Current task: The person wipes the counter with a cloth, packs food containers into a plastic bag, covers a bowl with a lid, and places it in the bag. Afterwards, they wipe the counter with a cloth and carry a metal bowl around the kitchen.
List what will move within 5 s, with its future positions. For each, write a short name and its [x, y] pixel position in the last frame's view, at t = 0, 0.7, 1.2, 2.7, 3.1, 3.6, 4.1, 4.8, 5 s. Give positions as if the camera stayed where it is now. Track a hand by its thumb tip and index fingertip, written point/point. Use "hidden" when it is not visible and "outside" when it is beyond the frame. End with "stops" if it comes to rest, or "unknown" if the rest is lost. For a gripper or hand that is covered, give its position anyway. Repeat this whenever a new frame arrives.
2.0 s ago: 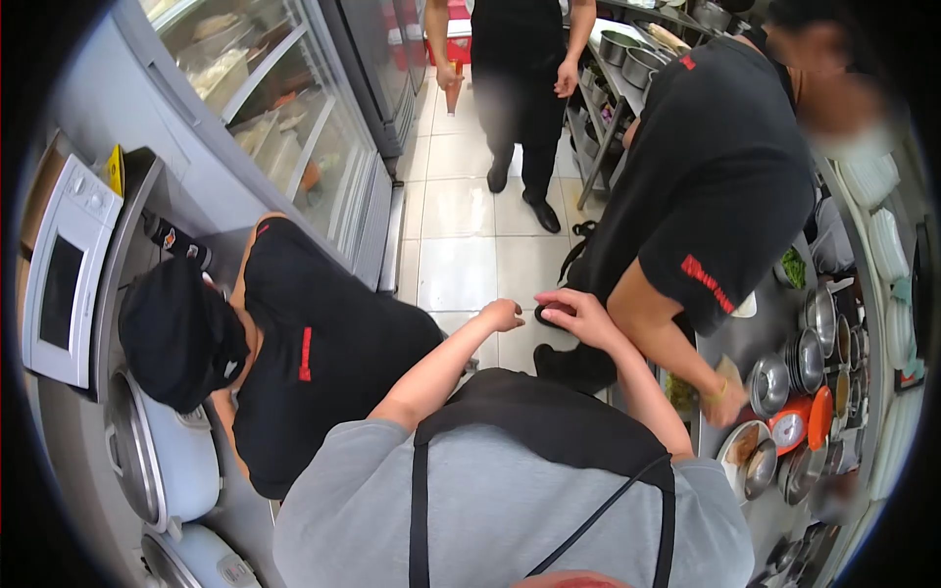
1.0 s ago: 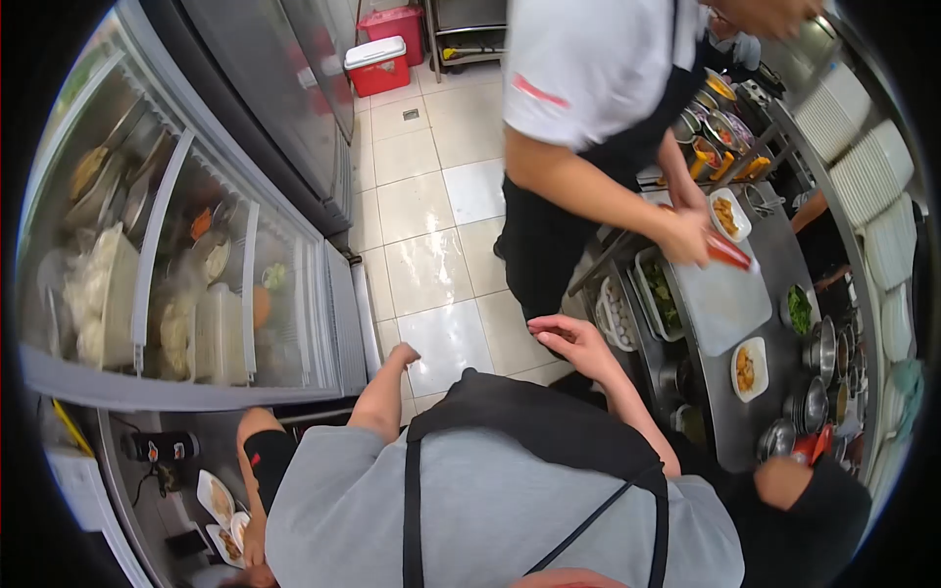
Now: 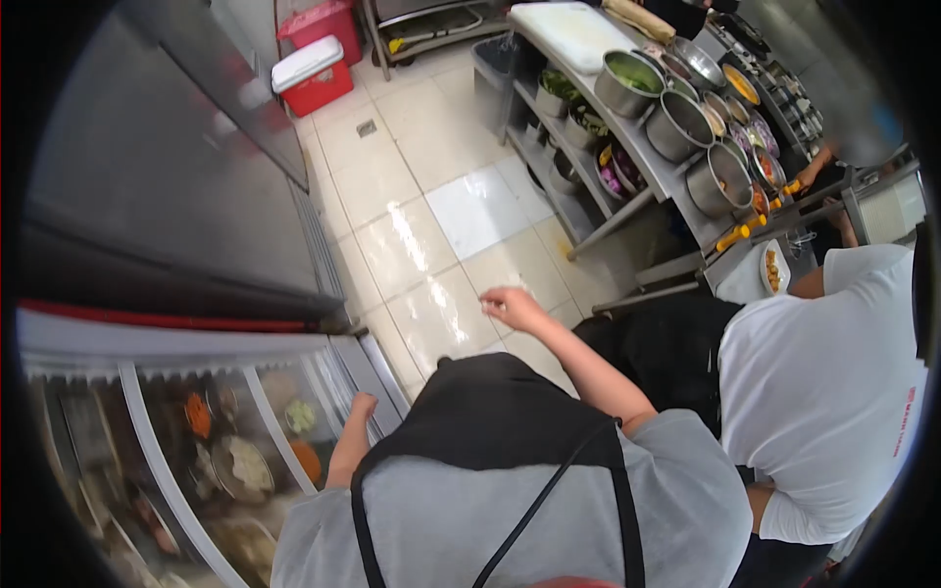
large steel pot: hidden hidden hidden [465, 167] [472, 161] [465, 159] [459, 145] [393, 76] [386, 50]
small steel pot: hidden hidden hidden [472, 152] [480, 144] [539, 151] [556, 152] hidden hidden
left hand: [376, 400]/[376, 405] [359, 275]/[362, 280] [389, 163]/[387, 169] [453, 158]/[453, 159] [456, 155]/[455, 158] [451, 162]/[446, 161] [442, 151]/[440, 150] [335, 135]/[338, 140] [330, 208]/[333, 212]
right hand: [485, 310]/[483, 301] [478, 201]/[480, 198] [508, 176]/[509, 180] [467, 172]/[467, 171] [466, 164]/[471, 163] [535, 158]/[540, 159] [531, 151]/[533, 146] [404, 50]/[409, 59] [403, 21]/[398, 35]

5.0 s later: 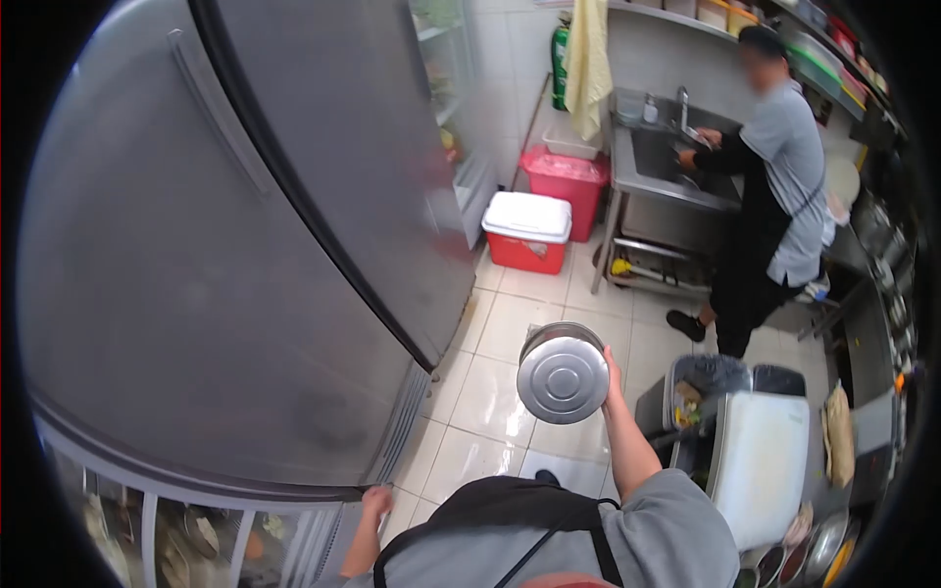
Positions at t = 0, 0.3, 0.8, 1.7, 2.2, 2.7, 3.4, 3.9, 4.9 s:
large steel pot: [563, 373] [544, 341] [419, 483] outside outside hidden hidden hidden hidden
left hand: [388, 489]/[388, 493] [417, 581]/[419, 585] outside outside outside outside outside unknown
right hand: [609, 347]/[593, 356] [583, 301]/[571, 313] [388, 433]/[397, 444] outside outside unknown

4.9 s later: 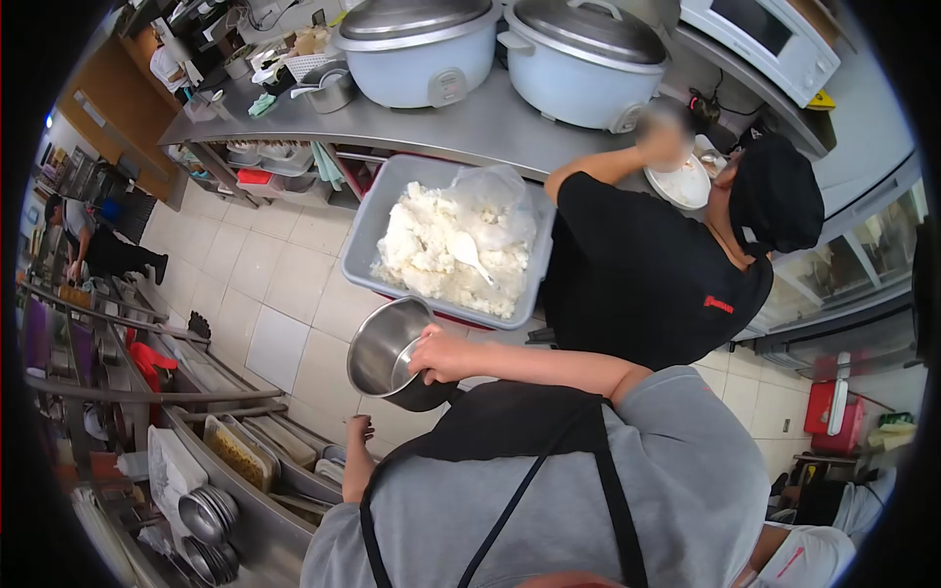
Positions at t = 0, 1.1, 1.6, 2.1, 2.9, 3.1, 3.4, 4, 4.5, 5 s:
large steel pot: [398, 354] [232, 321] [228, 209] [240, 107] [217, 95] [217, 95] [217, 95] [217, 95] hidden hidden
red bag: [150, 367] [150, 367] [150, 367] [150, 367] [150, 367] [150, 367] [151, 366] [151, 366] [174, 382] [169, 369]
white tray of green citrus: hidden hidden hidden hidden [163, 373] [163, 373] [158, 368] [160, 368] [170, 374] [159, 354]
left hand: [371, 417]/[371, 415] [286, 457]/[290, 462] [223, 354]/[225, 356] [225, 391]/[229, 396] [150, 381]/[159, 386] [153, 385]/[162, 388] [145, 369]/[154, 364] [142, 385]/[144, 384] [149, 395]/[151, 395] [149, 376]/[157, 376]
right hand: [431, 381]/[419, 376] [222, 319]/[217, 312] [201, 207]/[198, 199] [208, 134]/[209, 127] [145, 313]/[143, 307] [132, 348]/[134, 341] [134, 360]/[137, 352] [136, 348]/[144, 354] [156, 375]/[163, 374] [153, 349]/[158, 349]

